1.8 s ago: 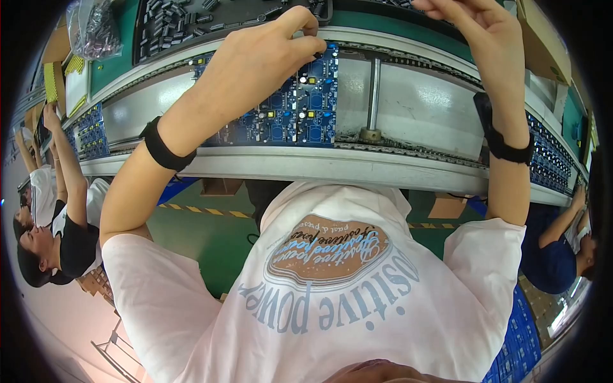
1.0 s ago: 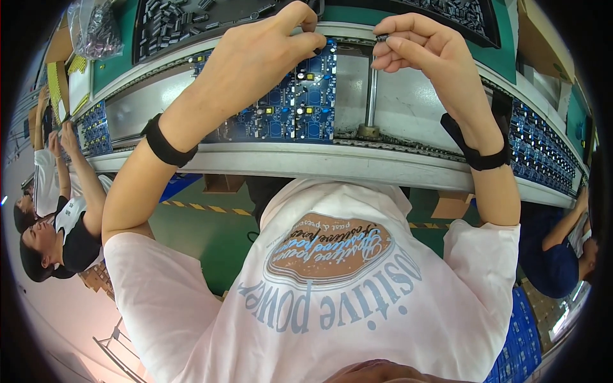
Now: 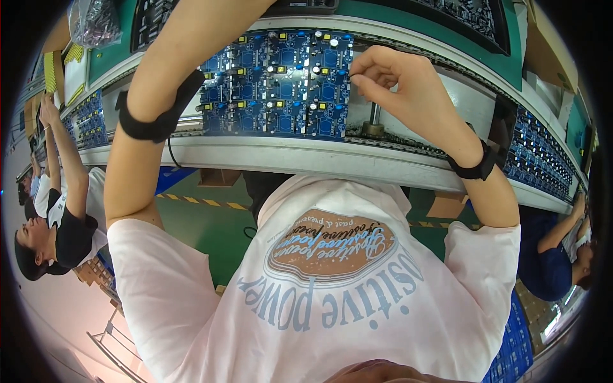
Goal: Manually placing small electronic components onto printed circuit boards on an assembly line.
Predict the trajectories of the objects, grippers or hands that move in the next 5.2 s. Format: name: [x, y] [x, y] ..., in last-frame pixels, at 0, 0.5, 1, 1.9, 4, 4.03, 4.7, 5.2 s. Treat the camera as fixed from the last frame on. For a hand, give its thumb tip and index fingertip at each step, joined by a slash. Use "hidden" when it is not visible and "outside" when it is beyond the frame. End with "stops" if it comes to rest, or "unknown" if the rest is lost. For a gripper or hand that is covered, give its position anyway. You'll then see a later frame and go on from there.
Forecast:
black cylindrical capacitor: hidden [310, 28] [310, 50] [340, 78] hidden hidden hidden hidden
black cylindrical capacitor: hidden hidden hidden hidden hidden hidden [338, 61] [351, 93]
left hand: outside [285, 29]/[292, 24] [301, 56]/[318, 39] [324, 80]/[342, 67] outside outside [324, 62]/[342, 54] [338, 90]/[352, 78]
right hand: [356, 83]/[354, 74] [355, 87]/[357, 74] [353, 86]/[357, 75] outside [386, 121]/[380, 111] [386, 122]/[380, 111] [392, 116]/[391, 103] outside

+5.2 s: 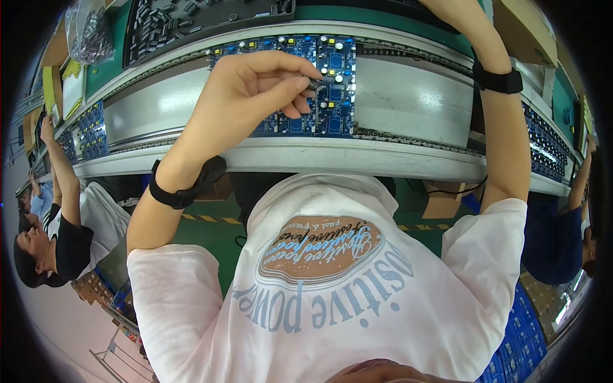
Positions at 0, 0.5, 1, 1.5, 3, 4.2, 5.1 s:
black cylindrical capacitor: [314, 86] [327, 108] hidden hidden hidden hidden hidden
black cylindrical capacitor: hidden hidden hidden hidden hidden [271, 33] [292, 44]
left hand: [300, 85]/[314, 74] [320, 113]/[328, 99] [295, 112]/[307, 98] [298, 113]/[314, 99] [233, 5]/outside [256, 32]/[273, 23] [283, 48]/[292, 36]
right hand: outside [426, 19]/[420, 13] [351, 10]/[340, 9] outside/[343, 3] [323, 39]/[324, 32] outside [418, 24]/[414, 11]

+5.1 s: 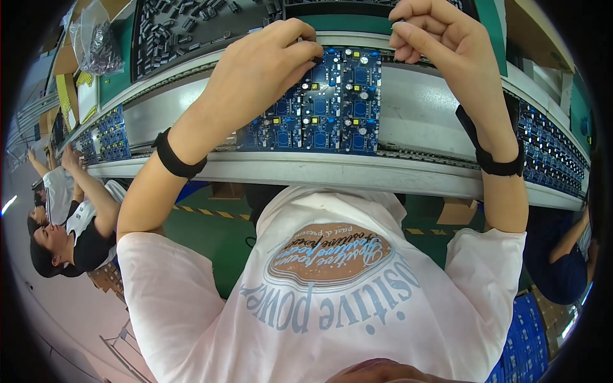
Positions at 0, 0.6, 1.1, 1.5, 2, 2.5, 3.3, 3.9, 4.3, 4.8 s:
small black capacitor: [398, 22] [390, 27] [364, 63] [349, 89] [351, 89] hidden hidden hidden hidden hidden
black cylindrical capacitor: hidden hidden hidden hidden [296, 50] [295, 69] [337, 95] hidden hidden hidden
small black capacitor: hidden hidden hidden hidden hidden hidden [418, 20] [403, 45] [369, 99] [363, 122]
left hand: [307, 64]/[316, 52] [317, 68]/[321, 55] [228, 10]/[234, 2] [243, 8]/outside [277, 54]/[291, 55] [285, 76]/[303, 61] [328, 98]/[338, 85] outside outside [269, 45]/[277, 33]
right hand: [456, 59]/[453, 44] [397, 29]/[387, 22] [374, 61]/[367, 54] [357, 90]/[353, 79] [360, 87]/[356, 78] [366, 46]/[357, 34] [464, 32]/[461, 25] [415, 47]/[399, 36] [380, 102]/[374, 93] [371, 122]/[369, 114]

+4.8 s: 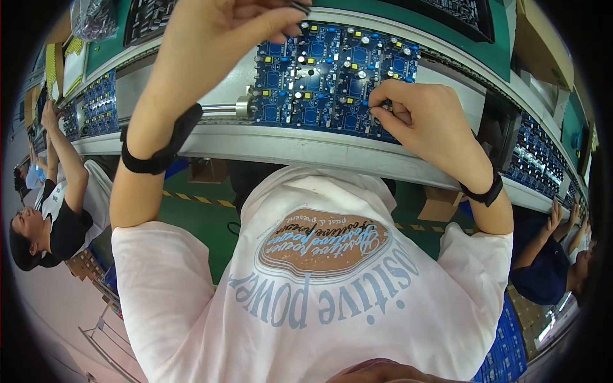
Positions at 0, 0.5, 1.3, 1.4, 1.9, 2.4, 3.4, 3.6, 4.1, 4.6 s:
black cylindrical capacitor: [300, 8] [320, 62] hidden hidden hidden hidden hidden hidden hidden hidden
left hand: [292, 16]/[301, 6] [310, 65]/[324, 58] [350, 116]/[363, 104] [350, 115]/[365, 104] [344, 116]/[360, 105] [332, 111]/[353, 99] [330, 99]/[346, 84] [251, 83]/[256, 72] [331, 155]/[333, 128] [320, 148]/[319, 128]
right hand: [378, 109]/[377, 101] [379, 112]/[378, 104] [385, 111]/[381, 101] [386, 111]/[381, 102] [384, 107]/[379, 98] [416, 80]/[417, 74] [421, 65]/[425, 65] [406, 54]/[407, 50] outside [391, 36]/[382, 20]

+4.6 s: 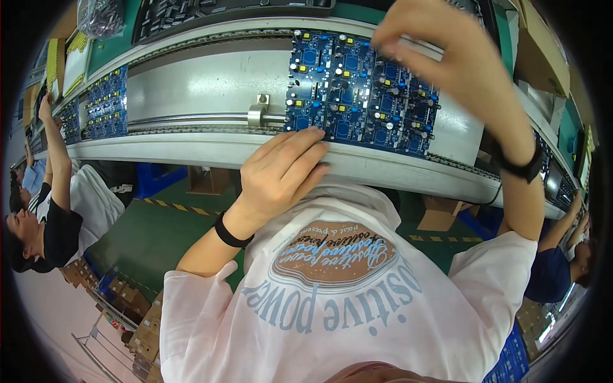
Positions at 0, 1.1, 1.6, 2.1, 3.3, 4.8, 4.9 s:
small black capacitor: hidden [358, 149] [371, 91] [370, 99] hidden hidden hidden
left hand: [325, 163]/[325, 142] [344, 131]/[352, 150] [348, 169]/[338, 151] [353, 180]/[355, 164] [281, 76]/[283, 58] [309, 29]/[325, 15] [308, 29]/[325, 16]
right hand: [407, 52]/[401, 36] [370, 154]/[364, 140] [383, 94]/[377, 82] [378, 101]/[375, 90] outside [406, 60]/[403, 51] [406, 60]/[404, 51]

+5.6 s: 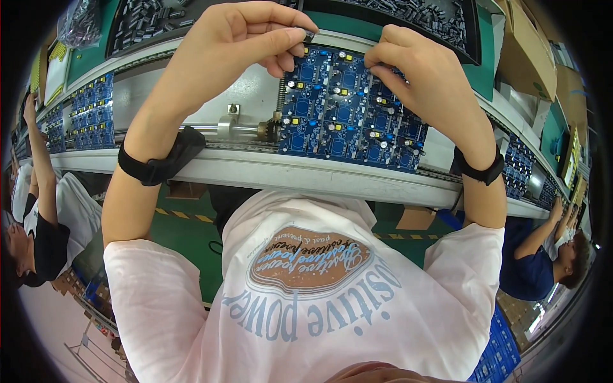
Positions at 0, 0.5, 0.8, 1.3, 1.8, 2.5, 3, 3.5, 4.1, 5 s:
black cylindrical capacitor: [307, 34] [320, 47] [346, 59] [340, 60] [343, 60] [343, 66] hidden hidden hidden hidden
small black capacitor: hidden hidden hidden hidden hidden [424, 50] [408, 60] [365, 98] stops
left hand: [287, 36]/[304, 31] [310, 56]/[318, 42] [334, 59]/[348, 47] [332, 64]/[340, 54] [338, 62]/[346, 53] [340, 64]/[346, 54] outside outside [297, 11]/[299, 5] [322, 47]/[334, 52]
right hand: [376, 65]/[372, 57] [378, 62]/[374, 56] [377, 64]/[376, 57] outside [433, 15]/[427, 6] [435, 53]/[418, 41] [416, 66]/[407, 52] [372, 97]/[373, 89] stops

